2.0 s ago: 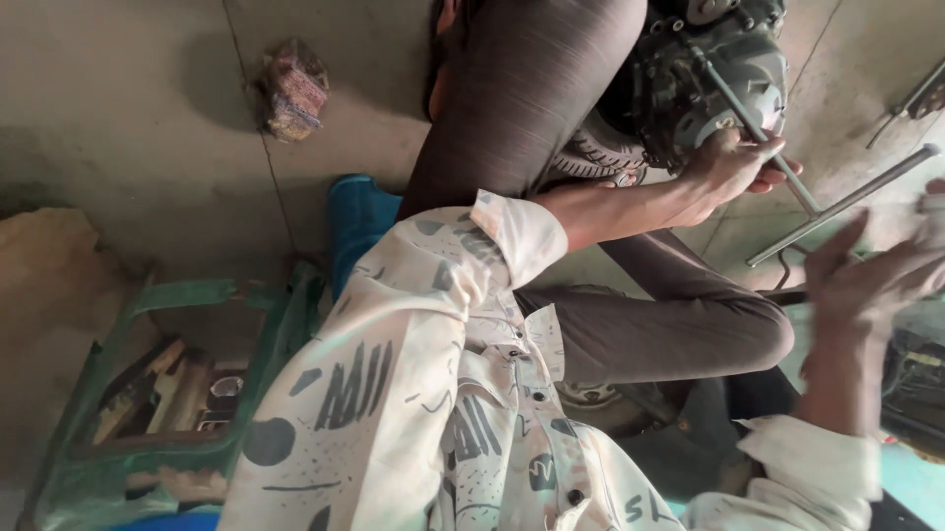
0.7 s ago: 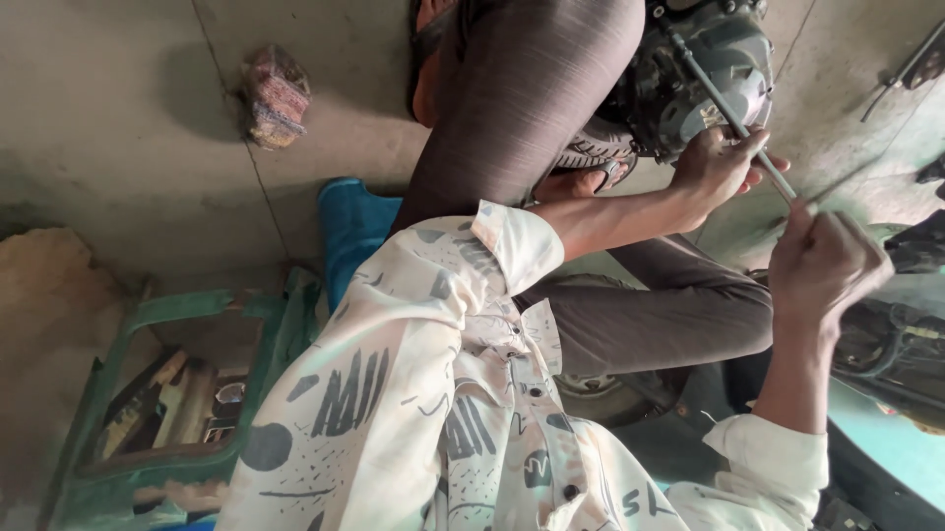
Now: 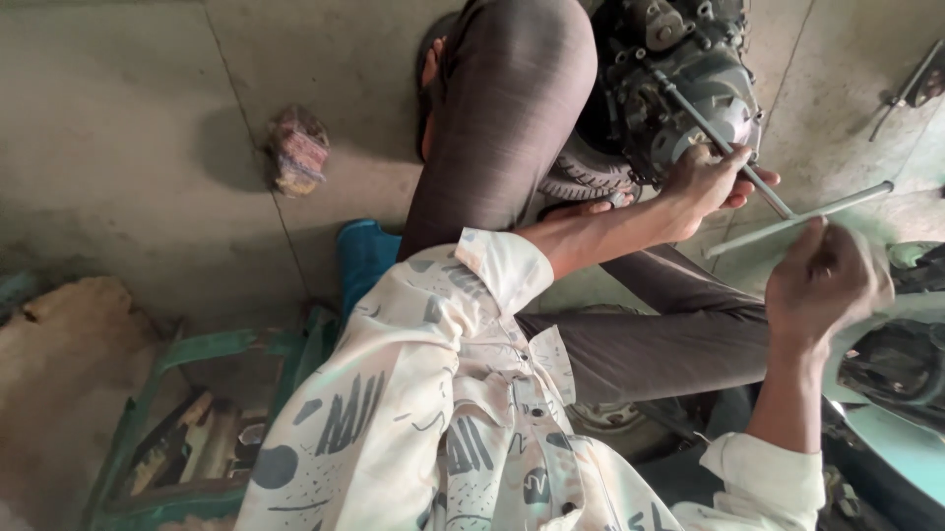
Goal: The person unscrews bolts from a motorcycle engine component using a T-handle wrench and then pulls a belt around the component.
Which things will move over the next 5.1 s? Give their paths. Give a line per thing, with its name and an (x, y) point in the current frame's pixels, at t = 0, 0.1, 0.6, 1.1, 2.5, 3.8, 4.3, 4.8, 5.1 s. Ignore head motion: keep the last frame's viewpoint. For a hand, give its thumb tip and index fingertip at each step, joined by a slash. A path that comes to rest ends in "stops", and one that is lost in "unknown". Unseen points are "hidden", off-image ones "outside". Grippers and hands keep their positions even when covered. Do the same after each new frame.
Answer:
steel T-handle socket wrench: (758, 183) (758, 186) (742, 193) (738, 182) (717, 207) stops
left hand: (743, 148)/(746, 155) (743, 151)/(748, 160) (730, 149)/(736, 165) (729, 149)/(737, 164) (690, 165)/(699, 193) (700, 171)/(702, 191) (699, 174)/(699, 182) stops
right hand: (810, 223)/(801, 256) (805, 242)/(815, 239) (802, 234)/(802, 237) (778, 216)/(773, 248) (769, 258)/(796, 247) (757, 242)/(752, 284) (744, 240)/(731, 267) (748, 234)/(731, 266) (770, 258)/(794, 253)

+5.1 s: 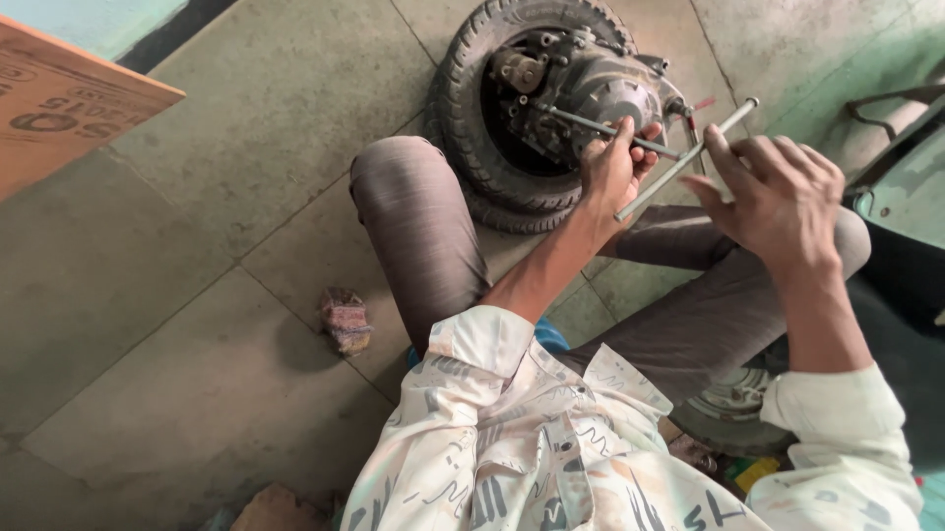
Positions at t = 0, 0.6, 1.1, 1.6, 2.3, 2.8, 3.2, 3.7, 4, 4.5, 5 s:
right hand: (708, 161)/(727, 140) (680, 168)/(704, 167) (689, 182)/(710, 159) (694, 187)/(708, 157) (679, 168)/(697, 175) (672, 160)/(693, 171) (678, 171)/(695, 155) (678, 165)/(700, 144) (686, 147)/(688, 145) (684, 154)/(682, 166) (683, 146)/(701, 183)

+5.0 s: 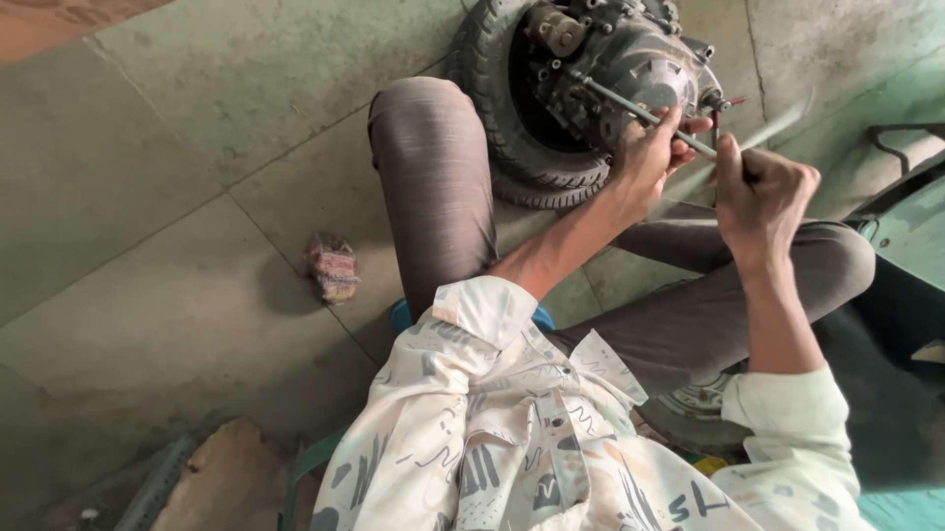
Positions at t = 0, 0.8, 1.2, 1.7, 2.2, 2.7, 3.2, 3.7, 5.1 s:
steel T-handle socket wrench: (688, 140) (679, 143) (688, 140) (669, 148) (688, 147) (671, 167) (673, 166) (652, 154) (648, 145)
left hand: (674, 111)/(679, 116) (666, 111)/(670, 113) (676, 117)/(687, 121) (662, 114)/(674, 128) (675, 116)/(688, 131) (655, 116)/(671, 132) (645, 116)/(653, 131) (624, 107)/(633, 117) (617, 106)/(622, 120)
right hand: (724, 149)/(733, 190) (733, 179)/(758, 151) (724, 166)/(737, 184) (711, 160)/(734, 178) (737, 189)/(766, 219) (724, 207)/(744, 195) (731, 235)/(758, 210) (708, 232)/(736, 188) (685, 214)/(759, 149)

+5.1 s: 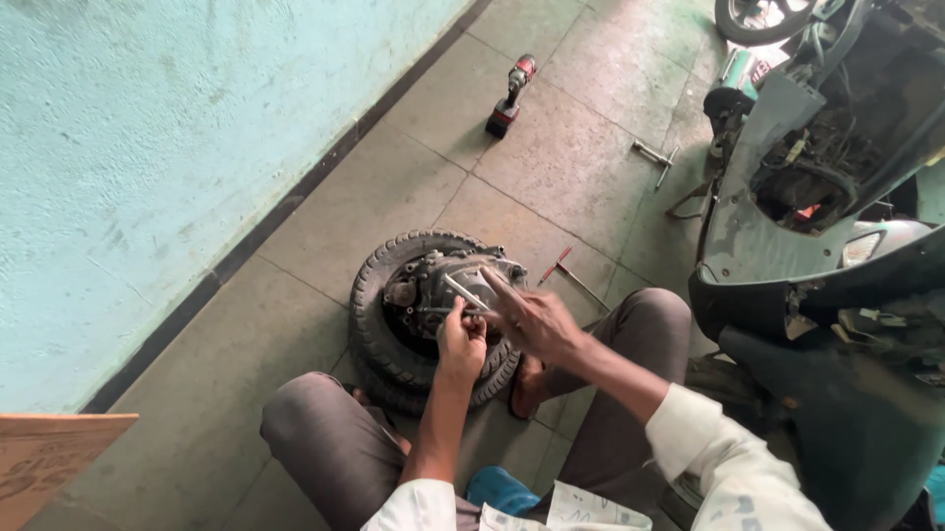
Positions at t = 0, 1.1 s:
right hand: (492, 324)/(487, 272) (482, 338)/(482, 310)

